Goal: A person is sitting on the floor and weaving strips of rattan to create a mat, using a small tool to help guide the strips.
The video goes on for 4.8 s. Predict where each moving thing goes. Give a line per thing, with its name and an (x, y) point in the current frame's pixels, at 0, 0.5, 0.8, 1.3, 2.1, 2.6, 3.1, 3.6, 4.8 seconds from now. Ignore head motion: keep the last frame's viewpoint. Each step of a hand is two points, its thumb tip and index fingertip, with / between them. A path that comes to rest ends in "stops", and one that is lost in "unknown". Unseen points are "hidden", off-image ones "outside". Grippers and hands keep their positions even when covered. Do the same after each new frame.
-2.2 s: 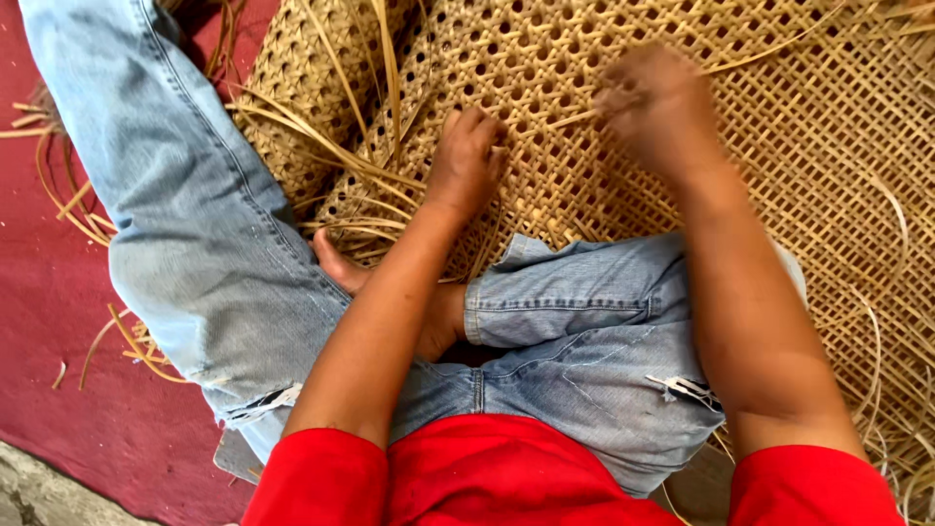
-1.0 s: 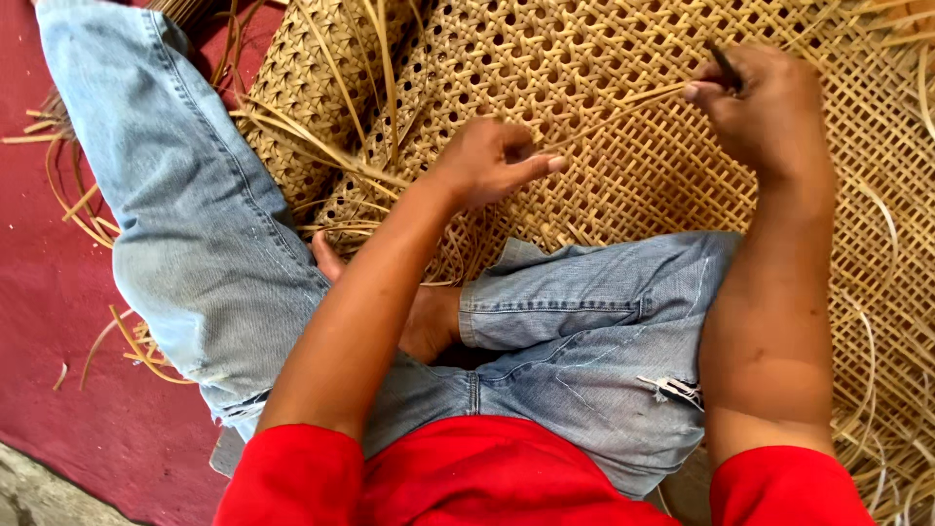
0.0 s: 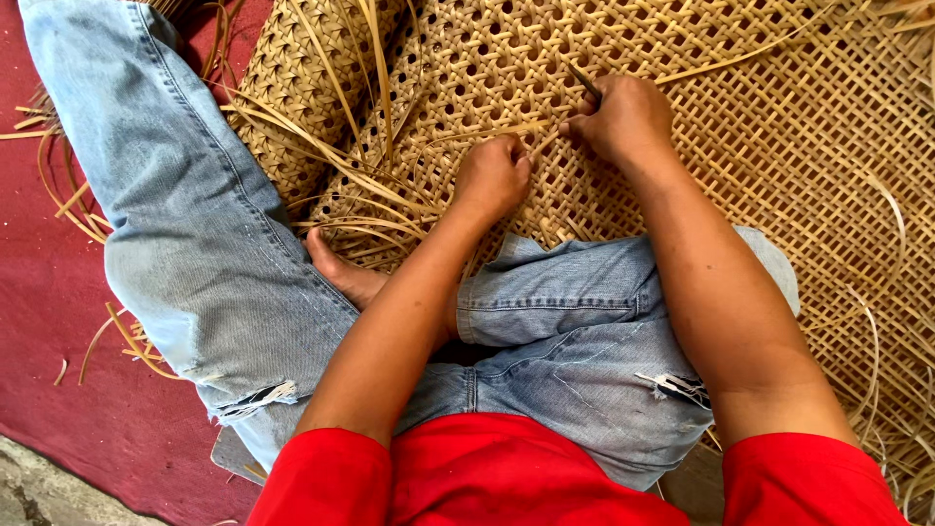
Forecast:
red-handled weaving tool: (590, 88) (588, 87) (713, 134) (721, 109) (708, 144) (614, 89) (741, 96) (671, 74) (883, 113)
long thin rattan strip: (544, 139) (533, 131) (540, 141) (541, 137) (611, 110) (564, 137) (557, 130) (554, 108) (703, 87)
left hand: (530, 162)/(526, 169) (539, 161)/(535, 175) (537, 159)/(536, 175) (542, 156)/(540, 176) (587, 126)/(576, 140) (564, 156)/(555, 170) (568, 148)/(560, 167) (586, 127)/(579, 138) (558, 143)/(558, 107)
right hand: (561, 127)/(583, 123) (550, 128)/(583, 114) (603, 105)/(621, 115) (602, 108)/(611, 123) (649, 91)/(645, 97) (583, 121)/(619, 109) (627, 92)/(649, 85) (621, 82)/(663, 68) outside

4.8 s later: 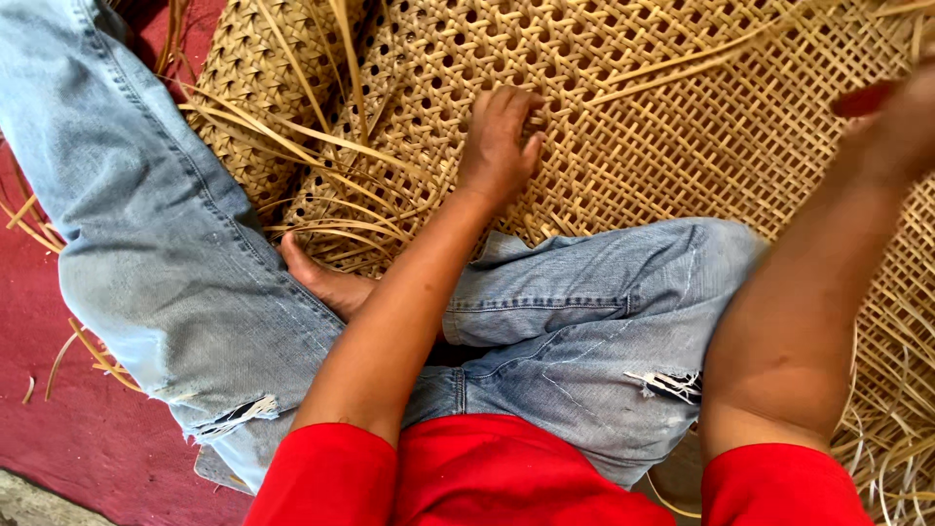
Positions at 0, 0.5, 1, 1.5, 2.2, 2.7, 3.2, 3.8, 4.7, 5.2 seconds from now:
red-handled weaving tool: (868, 99) (650, 81) (752, 69) (690, 62) (653, 66) (642, 67) (775, 121) (785, 82) (778, 130) (645, 165)
long thin rattan strip: (687, 73) (763, 119) (677, 88) (622, 104) (599, 111) (591, 117) (602, 119) (599, 100) (696, 66) (671, 87)
left hand: (540, 135)/(539, 97) (559, 127)/(551, 114) (683, 118)/(667, 113) (597, 132)/(576, 152) (573, 131)/(580, 141) (595, 139)/(580, 150) (600, 135)/(588, 154) (584, 126)/(598, 153) (594, 91)/(599, 94) (602, 108)/(598, 94)
right hand: outside (626, 100)/(629, 109) (680, 84)/(691, 88) (662, 92)/(657, 92) (621, 96)/(636, 101) (596, 109)/(633, 104) (654, 72)/(680, 85) (648, 83)/(666, 83) (772, 33)/(775, 44) unknown

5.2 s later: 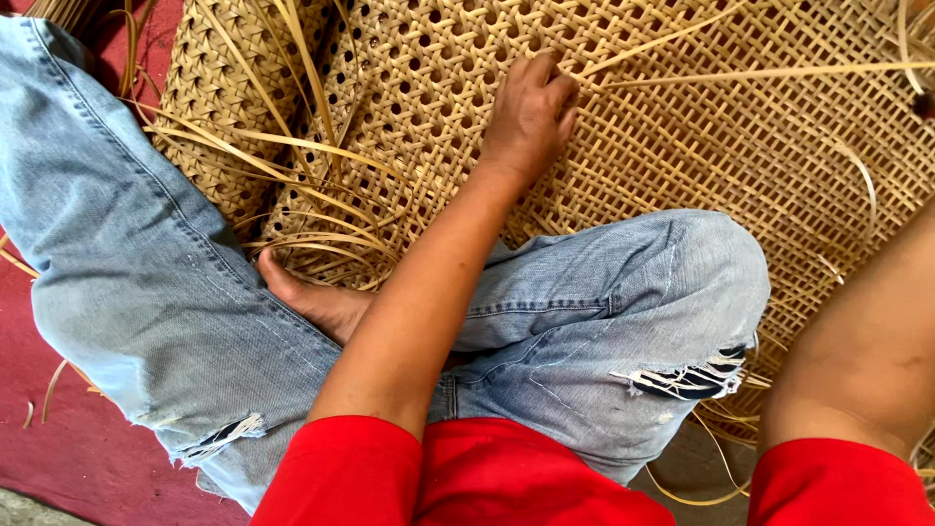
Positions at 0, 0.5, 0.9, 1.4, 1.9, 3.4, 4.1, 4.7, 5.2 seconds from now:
red-handled weaving tool: (619, 164) (506, 200) (427, 225) (425, 198) hidden (499, 187) (455, 212) (411, 182) (419, 165)
long thin rattan strip: (646, 73) (626, 91) stops
long thin rattan strip: hidden hidden hidden (301, 216) (378, 251) (279, 185) outside (6, 162) (9, 163)
left hand: (576, 104)/(571, 90) (461, 229)/(421, 158) (385, 269)/(319, 221) (326, 266)/(261, 224) (283, 211)/(295, 206) (411, 193)/(425, 193) (305, 233)/(307, 242) (301, 224)/(308, 230) (316, 208)/(319, 210)

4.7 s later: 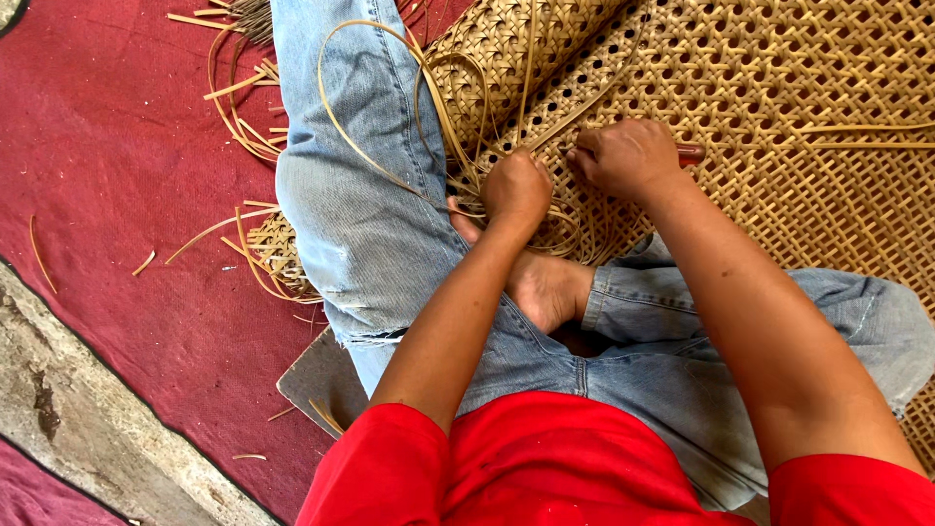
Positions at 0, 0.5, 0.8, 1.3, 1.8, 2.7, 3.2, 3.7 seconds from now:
red-handled weaving tool: (684, 153) (686, 144) (684, 154) (573, 144) (730, 193) (691, 150) (691, 130) (714, 164)
long thin rattan strip: (358, 25) (349, 28) (339, 15) (354, 118) (393, 108) (389, 141) (393, 154) (394, 155)
left hand: (539, 165)/(533, 174) (555, 156)/(548, 160) (541, 167)/(528, 158) (544, 163)/(540, 150) (570, 164)/(567, 155) (555, 167)/(550, 170) (560, 165)/(555, 166) (566, 165)/(564, 165)
right hand: (575, 147)/(587, 158) (587, 147)/(594, 149) (577, 146)/(599, 155) (575, 168)/(587, 152) (611, 149)/(635, 153) (601, 159)/(615, 168) (609, 145)/(620, 159) (602, 150)/(617, 155)

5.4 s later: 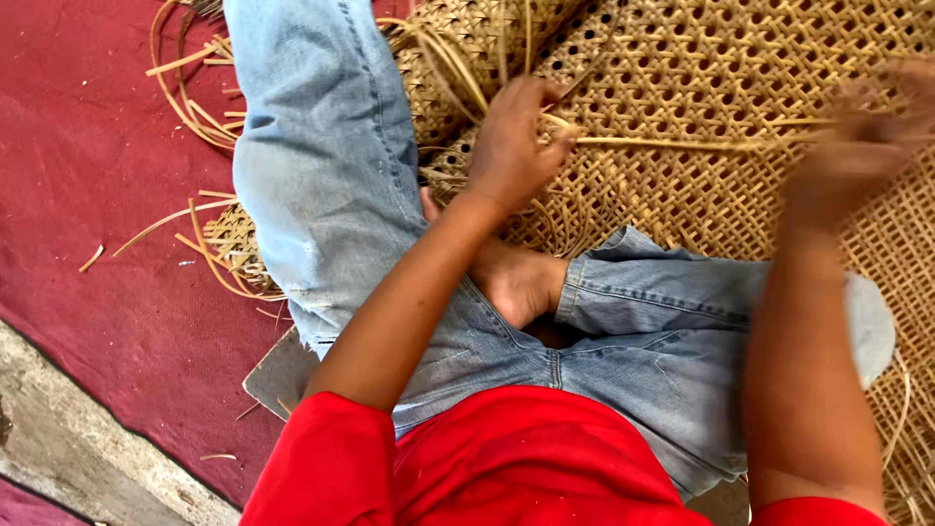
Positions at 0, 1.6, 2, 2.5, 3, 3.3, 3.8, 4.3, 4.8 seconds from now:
red-handled weaving tool: hidden hidden (673, 156) (719, 134) (716, 177) (720, 162) (720, 171) (720, 170) (647, 131)
long thin rattan strip: (657, 143) (772, 129) (619, 152) (568, 110) (381, 177) (383, 203) (387, 193) (371, 144) (430, 109)
left hand: (574, 129)/(563, 109) (635, 146)/(593, 172) (570, 180)/(569, 188) (603, 142)/(611, 149) (584, 157)/(572, 166) (577, 162)/(567, 175) (575, 161)/(570, 170) (573, 165)/(560, 167) (586, 166)/(577, 150)

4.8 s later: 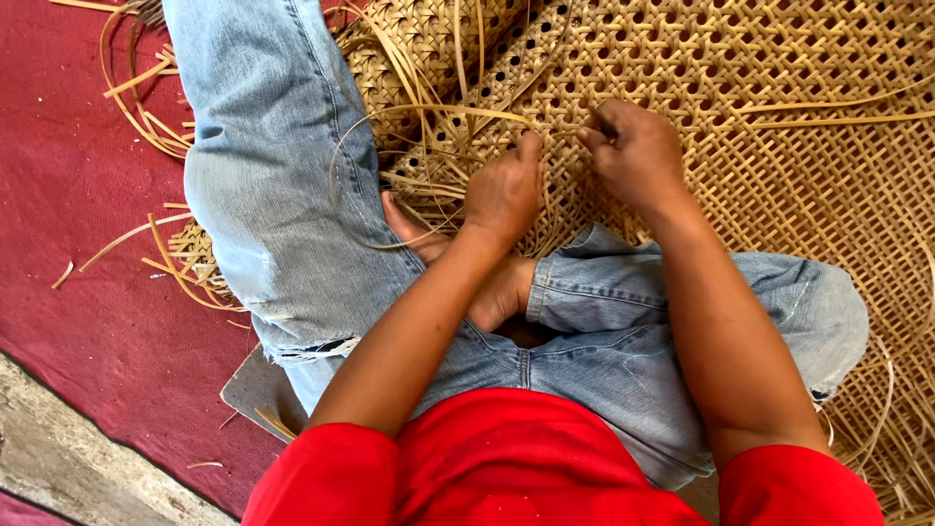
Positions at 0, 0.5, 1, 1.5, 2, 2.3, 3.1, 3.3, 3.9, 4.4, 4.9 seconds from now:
red-handled weaving tool: (606, 127) (709, 190) (710, 164) (712, 162) (589, 123) (628, 122) (820, 158) (901, 173) (645, 130) (773, 171) (912, 216)
long thin rattan strip: (380, 113) (436, 116) (433, 121) (437, 122) (441, 121) (476, 101) (638, 131) (703, 143) (553, 134) (627, 119) (723, 99)
left hand: (544, 166)/(534, 149) (556, 163)/(542, 183) (556, 169)/(543, 191) (553, 169)/(546, 181) (559, 155)/(549, 159) (499, 179)/(490, 180) (566, 122)/(568, 121) (566, 147)/(569, 130) (554, 149)/(552, 134) (556, 156)/(548, 137) (669, 114)/(626, 146)
right hand: (587, 142)/(593, 141) (594, 147)/(625, 156) (594, 140)/(612, 151) (596, 146)/(610, 148) (589, 131)/(601, 142) (620, 135)/(632, 147) unknown

